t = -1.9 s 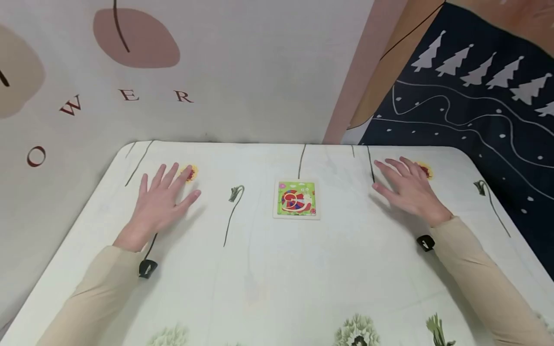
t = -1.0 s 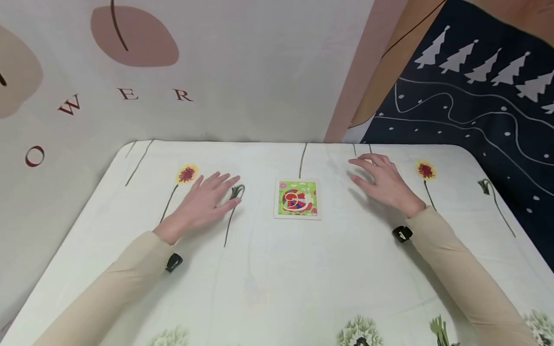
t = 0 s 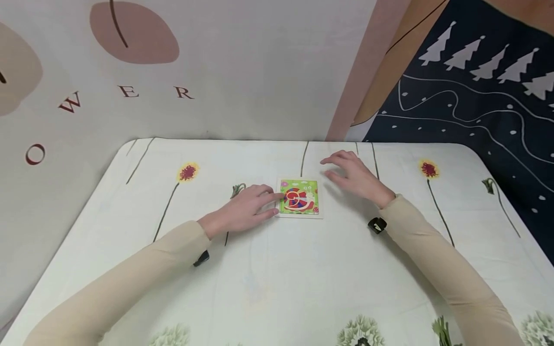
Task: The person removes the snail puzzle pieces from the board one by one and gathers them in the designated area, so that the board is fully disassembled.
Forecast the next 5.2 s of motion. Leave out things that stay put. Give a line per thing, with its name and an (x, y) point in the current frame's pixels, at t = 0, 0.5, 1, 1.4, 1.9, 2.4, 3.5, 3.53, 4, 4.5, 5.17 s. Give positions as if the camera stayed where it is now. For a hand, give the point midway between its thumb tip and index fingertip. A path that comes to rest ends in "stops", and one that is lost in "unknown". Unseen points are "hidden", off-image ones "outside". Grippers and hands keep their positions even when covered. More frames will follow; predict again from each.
green corner puzzle piece with pink flower: (287, 185) (287, 185) (287, 185) (286, 185) (286, 185) (286, 185) (287, 182) (288, 182) (288, 183) (290, 180) (301, 177)
right hand: (317, 168) (301, 174) (282, 185) (278, 183) (277, 183) (276, 182) (281, 179) (281, 179) (282, 179) (285, 175) (297, 171)

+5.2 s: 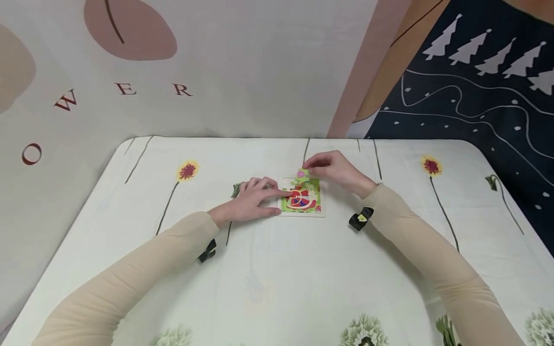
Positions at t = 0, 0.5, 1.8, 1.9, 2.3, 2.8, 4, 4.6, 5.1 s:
green corner puzzle piece with pink flower: (303, 175) (314, 174) (342, 176) (343, 175) (344, 177) (345, 178) (346, 181) hidden hidden
right hand: (298, 169) (310, 168) (338, 168) (338, 168) (339, 170) (340, 171) (329, 171) (312, 174) (300, 176)

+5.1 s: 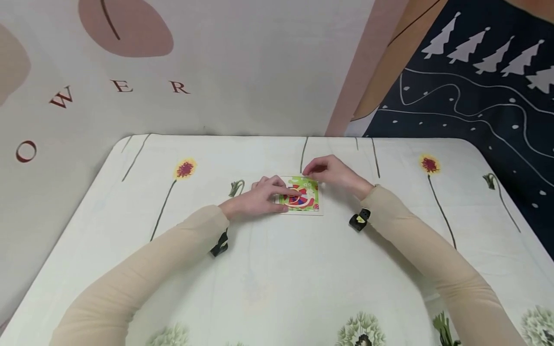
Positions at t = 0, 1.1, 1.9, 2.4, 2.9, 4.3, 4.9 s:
right hand: (299, 174) (288, 177) (288, 177) (289, 179) (293, 179) (292, 174) (303, 172)

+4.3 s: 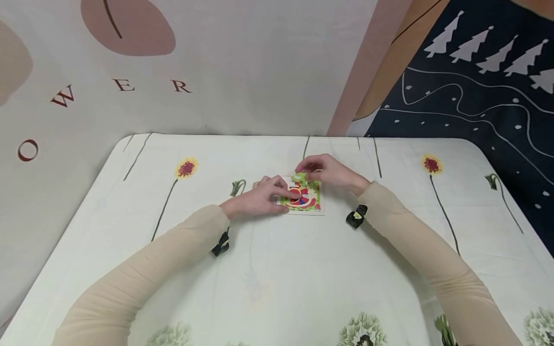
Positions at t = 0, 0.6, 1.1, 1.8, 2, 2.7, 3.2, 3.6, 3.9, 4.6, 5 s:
green edge puzzle piece with red patch: (300, 179) (309, 177) (325, 173) (346, 171) (349, 173) (360, 176) (359, 176) (359, 176) (365, 176) stops
left hand: (286, 204) (286, 205) (286, 205) (287, 205) (287, 205) (287, 204) (287, 204) (288, 204) (291, 203) (298, 200) (298, 201)
right hand: (294, 174) (305, 172) (322, 168) (344, 165) (347, 166) (355, 170) (353, 171) (353, 170) (354, 166) (332, 169) (314, 174)

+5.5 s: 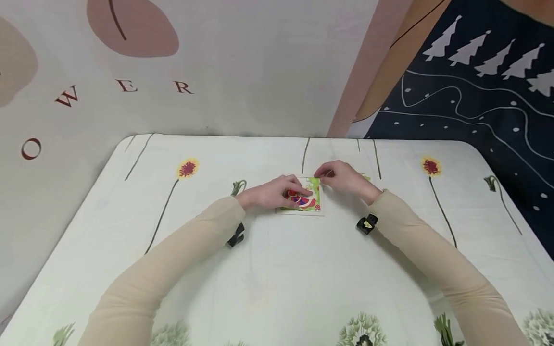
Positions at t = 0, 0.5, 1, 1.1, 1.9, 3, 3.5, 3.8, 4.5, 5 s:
lime green corner puzzle piece: (313, 183) (313, 182) (313, 181) (313, 182) (318, 181) (349, 177) (364, 177) (373, 179) stops
right hand: (311, 177) (311, 178) (311, 178) (311, 177) (315, 175) (346, 171) (361, 170) (370, 170) stops

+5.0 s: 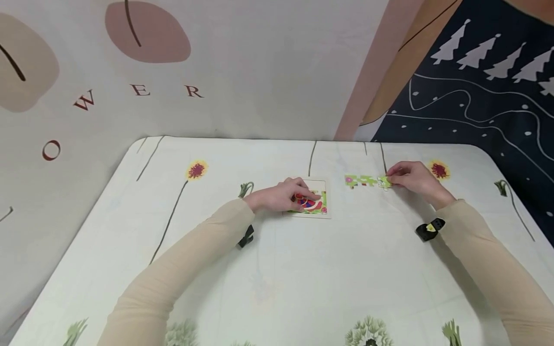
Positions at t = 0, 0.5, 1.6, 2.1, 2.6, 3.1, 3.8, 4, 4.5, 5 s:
green and white puzzle piece with snail head: (322, 197) (322, 197) (322, 197) (322, 197) (322, 197) (321, 196) (320, 195) (321, 195) (322, 195) (334, 193)
right hand: (380, 176) (380, 178) (349, 183) (332, 187) (320, 191) (318, 193) (319, 190) (319, 190) (321, 189) (333, 186)

